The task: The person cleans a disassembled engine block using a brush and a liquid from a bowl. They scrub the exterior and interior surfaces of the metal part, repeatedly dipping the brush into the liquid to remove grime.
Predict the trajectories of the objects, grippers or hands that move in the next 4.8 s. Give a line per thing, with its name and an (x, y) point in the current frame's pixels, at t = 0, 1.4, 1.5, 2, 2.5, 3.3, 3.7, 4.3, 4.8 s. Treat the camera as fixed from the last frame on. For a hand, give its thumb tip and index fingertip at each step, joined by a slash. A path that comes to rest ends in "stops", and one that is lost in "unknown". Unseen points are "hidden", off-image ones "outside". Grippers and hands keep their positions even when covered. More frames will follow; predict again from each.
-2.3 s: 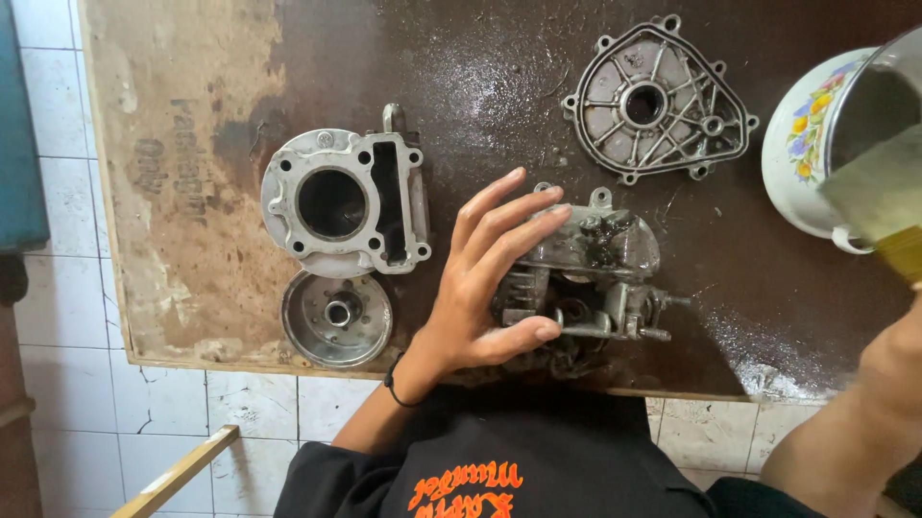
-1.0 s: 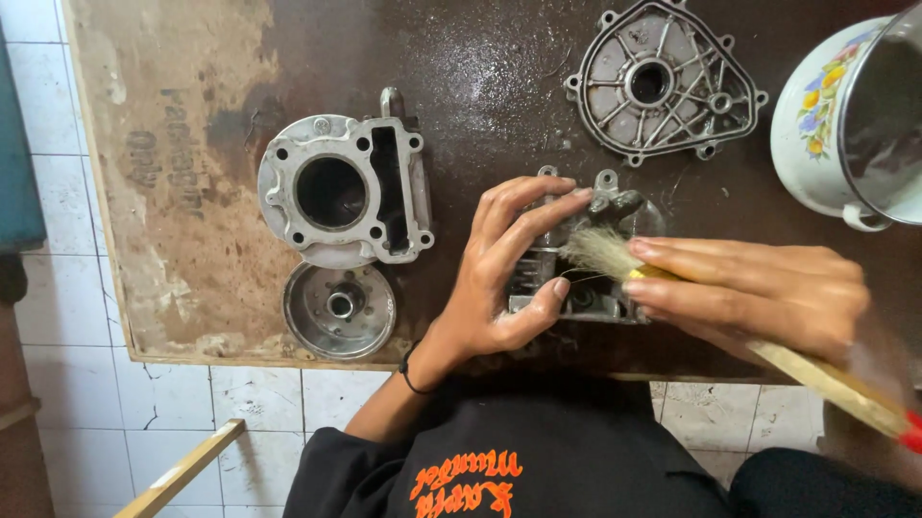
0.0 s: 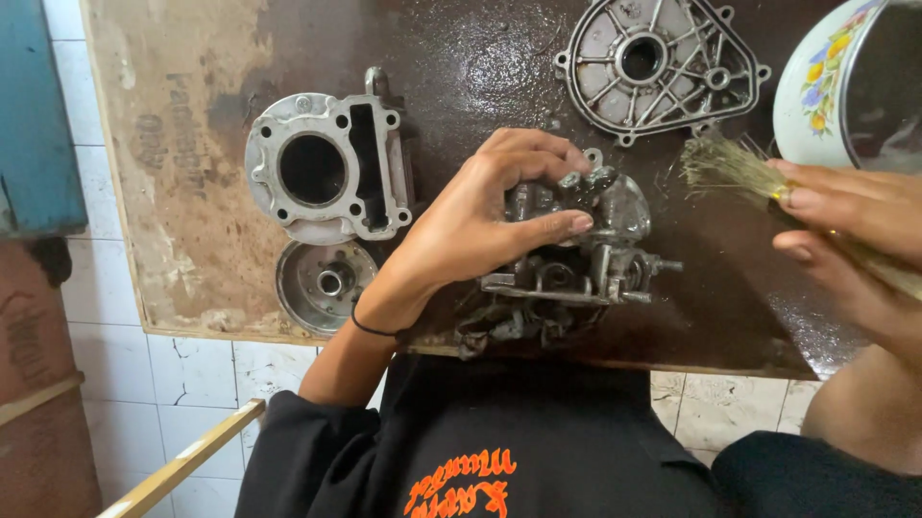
wooden paintbrush with red tip: (821, 223) (756, 280) (708, 314) (727, 308) (784, 285) (770, 266) (759, 272) stops
left hand: (586, 235)/(585, 182) (559, 236)/(562, 192) (562, 272)/(553, 198) (559, 295)/(498, 169) (555, 294)/(504, 175) (551, 312)/(499, 183) (538, 300)/(508, 224) (554, 292)/(560, 283) (558, 288)/(582, 244)
right hand: (781, 236)/(794, 199) (704, 261)/(714, 219) (654, 274)/(657, 239) (668, 269)/(667, 249) (727, 246)/(732, 227) (721, 264)/(735, 234) (721, 272)/(735, 249) (733, 280)/(750, 249) (734, 281)/(753, 247)

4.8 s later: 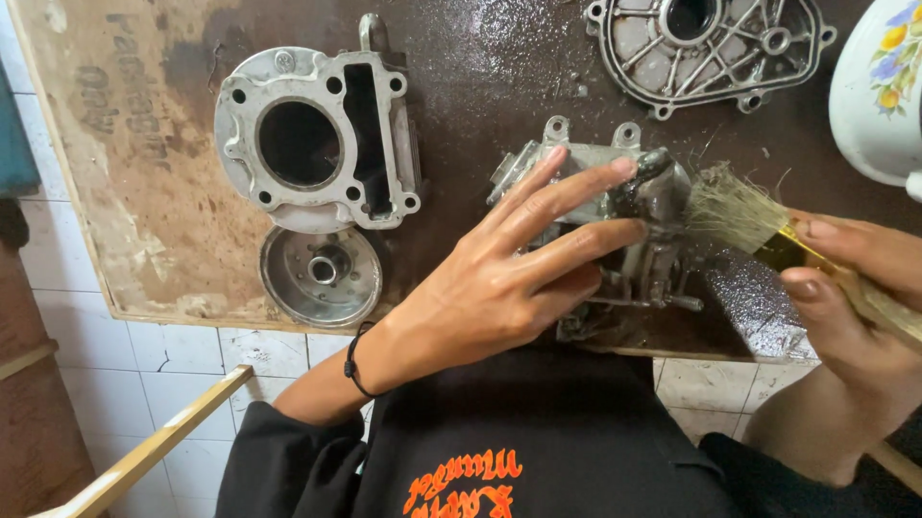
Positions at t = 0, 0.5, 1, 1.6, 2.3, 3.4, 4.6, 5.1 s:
grey metal cylinder head: (605, 223) (578, 172) (579, 162) (589, 165) (583, 172) (604, 172) (656, 151) (686, 163)
wooden paintbrush with red tip: (821, 266) (880, 207) (857, 211) (844, 213) (837, 219) (842, 230) (681, 339) (692, 369)
left hand: (597, 286)/(633, 238) (571, 185)/(542, 103) (548, 190)/(530, 74) (518, 195)/(540, 79) (510, 212)/(546, 109) (526, 226)/(576, 117) (609, 175)/(617, 130) (676, 148)/(710, 94)
right hand: (788, 278)/(816, 241) (893, 245)/(874, 225) (863, 228)/(876, 183) (839, 221)/(854, 194) (832, 229)/(849, 196) (849, 242)/(862, 207) (626, 296)/(614, 281) (653, 305)/(644, 298)

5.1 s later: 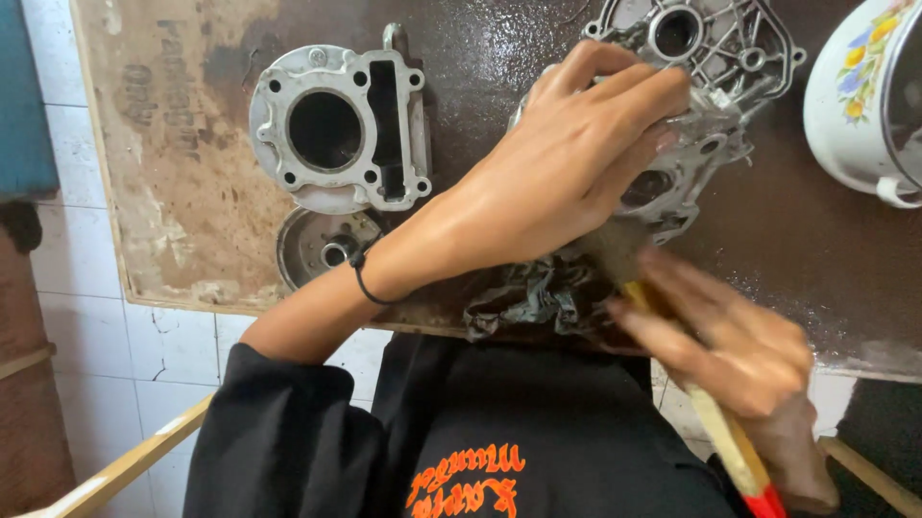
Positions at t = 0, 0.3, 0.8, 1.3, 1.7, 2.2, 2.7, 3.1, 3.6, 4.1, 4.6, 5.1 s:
grey metal cylinder head: (663, 155) (680, 157) (667, 162) (631, 163) (619, 145) (599, 150) (629, 154) (674, 162) (651, 176) (580, 239) (595, 245) (580, 253)
wooden paintbrush with red tip: (677, 353) (704, 346) (659, 343) (671, 299) (631, 331) (620, 370) (648, 316) (643, 343) (812, 251) (719, 332) (704, 375) (690, 374)
left hand: (653, 142)/(680, 93) (685, 138)/(714, 90) (686, 113)/(695, 83) (692, 90)/(705, 54) (618, 75)/(627, 48) (590, 98)/(577, 94) (646, 74)/(642, 54) (717, 67)/(721, 78) (690, 134)/(663, 94) (597, 134)/(579, 161) (617, 116)/(598, 188) (599, 108)/(617, 173)
right hand: (639, 295)/(630, 285) (655, 288)/(649, 276) (623, 286)/(613, 279) (631, 271)/(598, 254) (622, 294)/(575, 273) (579, 335)/(570, 289) (593, 311)/(586, 262) (599, 292)/(605, 253) (747, 251)/(742, 196) (652, 363)/(630, 339) (586, 341)/(583, 291) (582, 343)/(584, 291)

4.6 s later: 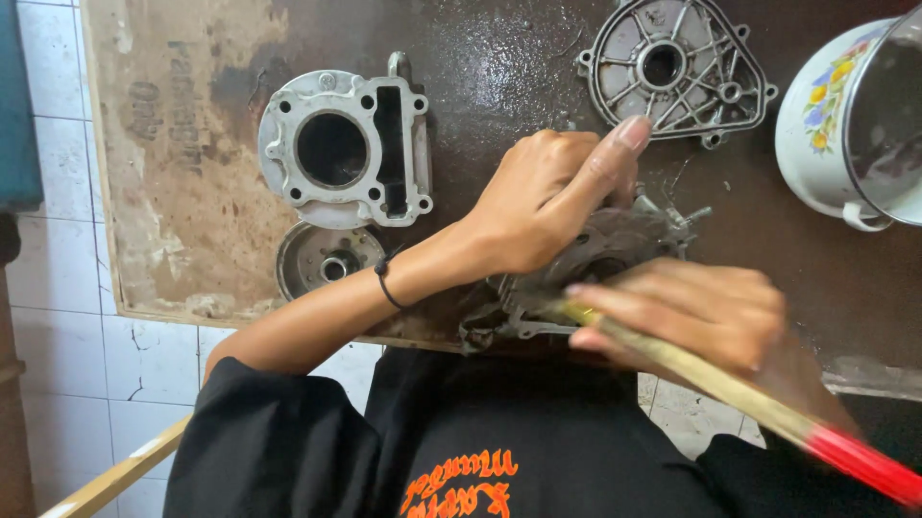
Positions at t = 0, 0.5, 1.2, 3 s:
grey metal cylinder head: (602, 256) (589, 264) (584, 254) (591, 250)
wooden paintbrush with red tip: (706, 377) (695, 375) (778, 301) (751, 347)
left hand: (628, 138)/(603, 204) (613, 130)/(621, 191) (570, 120)/(611, 192) (550, 127)/(602, 190)
right hand: (593, 347)/(592, 298) (591, 348)/(595, 298) (671, 289)/(691, 236) (680, 333)/(672, 287)

